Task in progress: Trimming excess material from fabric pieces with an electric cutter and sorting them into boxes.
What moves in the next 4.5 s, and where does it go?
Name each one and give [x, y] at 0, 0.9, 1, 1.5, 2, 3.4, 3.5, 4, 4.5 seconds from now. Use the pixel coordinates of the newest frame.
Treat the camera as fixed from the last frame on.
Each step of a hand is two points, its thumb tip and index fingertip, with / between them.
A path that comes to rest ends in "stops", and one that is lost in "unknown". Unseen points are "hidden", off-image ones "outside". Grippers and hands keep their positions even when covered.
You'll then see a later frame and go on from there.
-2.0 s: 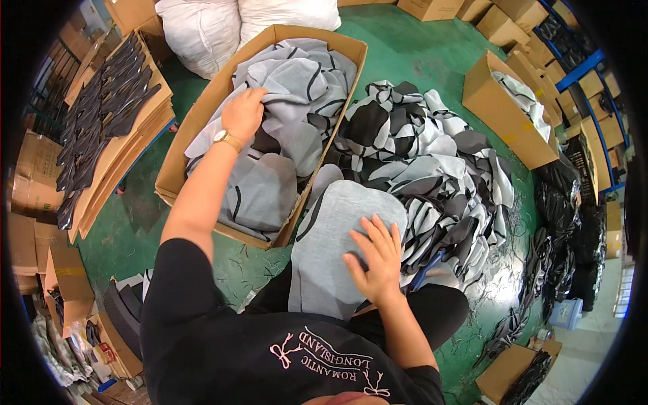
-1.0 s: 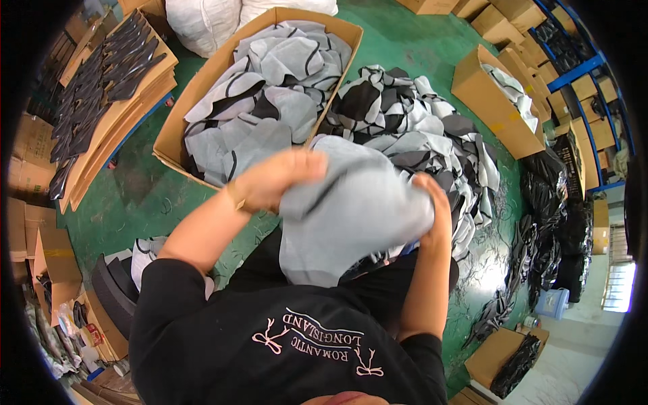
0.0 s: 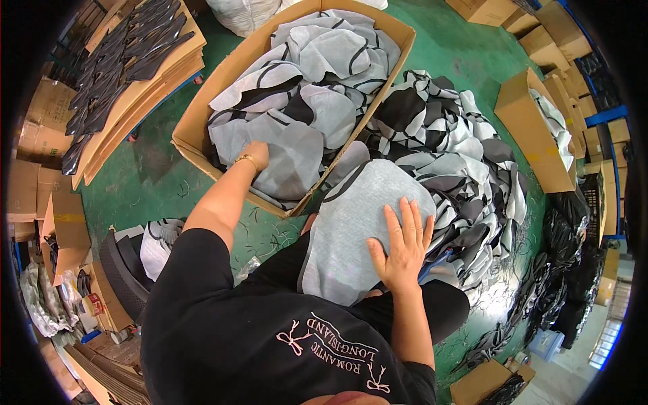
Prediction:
grey fabric piece with black trim: [287, 157] [317, 359] [347, 330] [362, 233] [362, 225] hidden hidden hidden hidden
grey fabric piece with black trim: [331, 114] [331, 114] [331, 114] [331, 114] [331, 121] [367, 220] [362, 225] [358, 236] [358, 236]
grey fabric piece with black trim: hidden hidden hidden hidden hidden hidden hidden [288, 163] [282, 210]
left hand: [261, 166]/[259, 152] [221, 354]/[238, 338] [242, 311]/[260, 301] [365, 159]/[372, 170] [312, 109]/[307, 97] [343, 139]/[342, 137] [334, 167]/[336, 156] [291, 138]/[296, 129] [238, 195]/[263, 167]
right hand: [371, 237]/[389, 210] [375, 310]/[383, 301] [417, 274]/[416, 270] [396, 256]/[397, 257] [374, 247]/[382, 227] [430, 188]/[420, 185] [422, 207]/[417, 201] [430, 235]/[434, 226] [397, 276]/[417, 197]

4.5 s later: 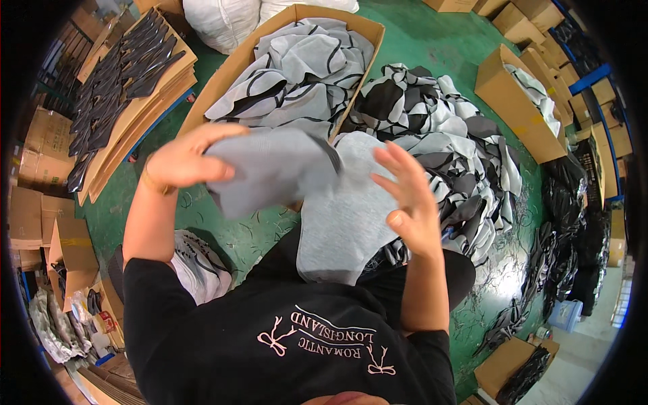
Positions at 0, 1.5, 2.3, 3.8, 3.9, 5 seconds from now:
grey fabric piece with black trim: [271, 170] [366, 160] [366, 160] hidden hidden hidden
grey fabric piece with black trim: hidden [300, 128] [347, 236] [354, 204] stops
left hand: [233, 169]/[254, 145] [303, 135]/[303, 131] [295, 198]/[326, 174] [272, 111]/[266, 102] [268, 116]/[262, 109] [288, 97]/[294, 89]
right hand: [384, 216]/[392, 149] [361, 211]/[373, 181] [419, 236]/[410, 222] [397, 233]/[417, 217] [397, 234]/[415, 221] [393, 237]/[401, 239]

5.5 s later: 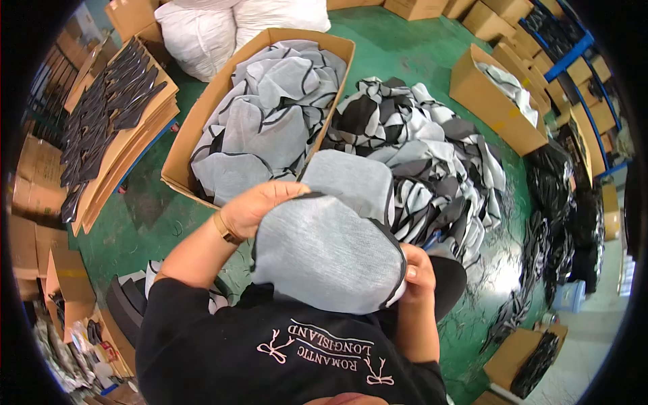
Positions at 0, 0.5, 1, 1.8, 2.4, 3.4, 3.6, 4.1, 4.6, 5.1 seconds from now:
grey fabric piece with black trim: [329, 253] [336, 212] [335, 199] [344, 178] [344, 178] hidden hidden hidden hidden hidden
grey fabric piece with black trim: hidden hidden hidden [305, 80] [314, 248] [341, 217] [338, 208] [338, 208] hidden hidden
grey fabric piece with black trim: hidden hidden hidden hidden [244, 120] [244, 120] [244, 120] [275, 140] [312, 213] [335, 208]
left hand: [303, 197]/[321, 196] [320, 150]/[322, 153] [324, 173]/[332, 174] [297, 95]/[300, 80] [283, 183]/[301, 173] [313, 176]/[316, 175] [285, 144]/[274, 135] [274, 103]/[274, 94] [235, 207]/[281, 170] [309, 139]/[316, 145]
right hand: [415, 267]/[386, 250] [396, 199]/[392, 192] [344, 206]/[353, 178] [353, 211]/[354, 191] [351, 217]/[338, 211] [401, 207]/[398, 203] [407, 189]/[413, 175] [357, 213]/[364, 190] [374, 212]/[345, 198] [403, 157]/[399, 154]

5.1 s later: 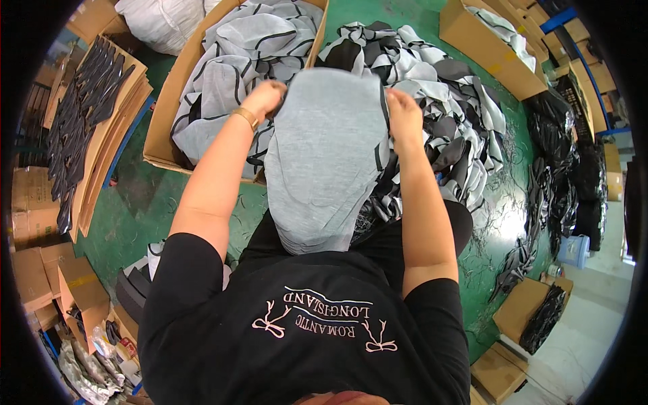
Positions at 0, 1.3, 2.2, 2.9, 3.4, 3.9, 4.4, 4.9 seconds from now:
grey fabric piece with black trim: hidden [219, 144] [314, 157] [322, 151] [318, 141] [318, 141] [318, 141] hidden
grey fabric piece with black trim: hidden [221, 85] [221, 85] [221, 85] [228, 102] [188, 118] [273, 234] [357, 127]
left hand: [291, 88]/[299, 94] [215, 127]/[217, 125] [260, 117]/[281, 88] [311, 110]/[317, 108] [227, 82]/[230, 77] [179, 128]/[198, 117] [246, 200]/[289, 212] [286, 94]/[303, 97]
right hand: [395, 97]/[390, 94] [315, 168]/[321, 132] [417, 137]/[409, 133] [404, 136]/[407, 118] [325, 154]/[331, 125] [288, 169]/[297, 105] [347, 241]/[355, 195] [434, 130]/[438, 110]

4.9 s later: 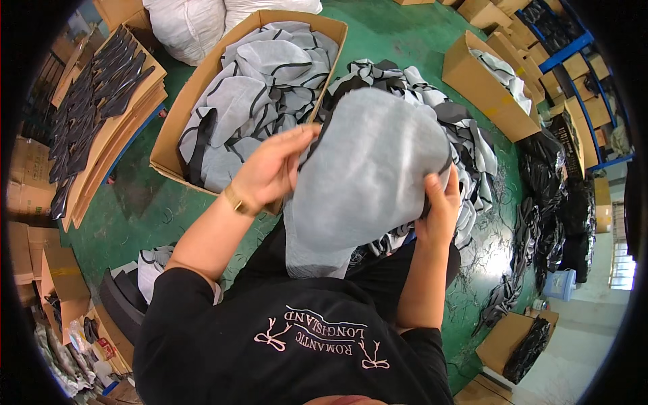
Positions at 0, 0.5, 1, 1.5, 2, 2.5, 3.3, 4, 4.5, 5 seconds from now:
grey fabric piece with black trim: [367, 167] [339, 188] [330, 192] [332, 191] [332, 191] [332, 191] hidden hidden hidden hidden
grey fabric piece with black trim: hidden hidden hidden hidden hidden [284, 182] [346, 176] [336, 200] stops
grey fabric piece with black trim: hidden hidden hidden hidden hidden hidden hidden hidden [256, 167] [281, 177]
left hand: [305, 129]/[320, 133] [309, 128]/[313, 125] [301, 159]/[308, 150] [261, 211]/[266, 200] [263, 201]/[263, 196] [247, 215]/[270, 141] [304, 112]/[308, 120] [316, 153]/[316, 155] [252, 151]/[252, 149] [241, 177]/[240, 160]
right hand: [433, 173]/[437, 154] [404, 155]/[387, 160] [342, 184]/[352, 151] [326, 200]/[339, 166] [324, 206]/[334, 171] [321, 256]/[331, 172] [405, 139]/[402, 131] [368, 174]/[378, 149] [338, 196]/[349, 166] [315, 206]/[323, 146]

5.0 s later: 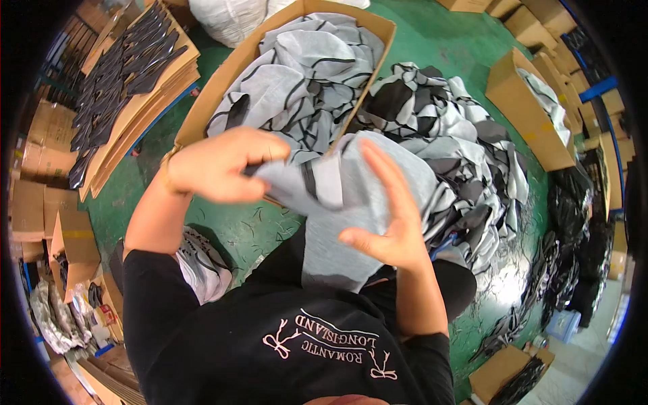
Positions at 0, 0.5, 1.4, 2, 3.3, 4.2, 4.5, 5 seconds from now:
grey fabric piece with black trim: [309, 185] [371, 237] [370, 200] [370, 200] hidden hidden hidden hidden
grey fabric piece with black trim: hidden hidden hidden [292, 128] [378, 204] hidden hidden hidden
stack of grey fabric pieces: [364, 216] [364, 216] [364, 216] [364, 216] [364, 216] [353, 215] [353, 218] [300, 241]
left hand: [266, 187]/[266, 168] [340, 181]/[334, 185] [315, 165]/[317, 148] [278, 142]/[284, 98] [358, 127]/[365, 127] [343, 181]/[339, 162] [330, 210]/[309, 175] [346, 225]/[410, 233]
right hand: [342, 229]/[360, 165] [462, 237]/[438, 207] [374, 204]/[394, 169] [319, 221]/[328, 186] [444, 172]/[432, 169] [407, 196]/[440, 177] [378, 225]/[406, 199] [331, 235]/[361, 203]

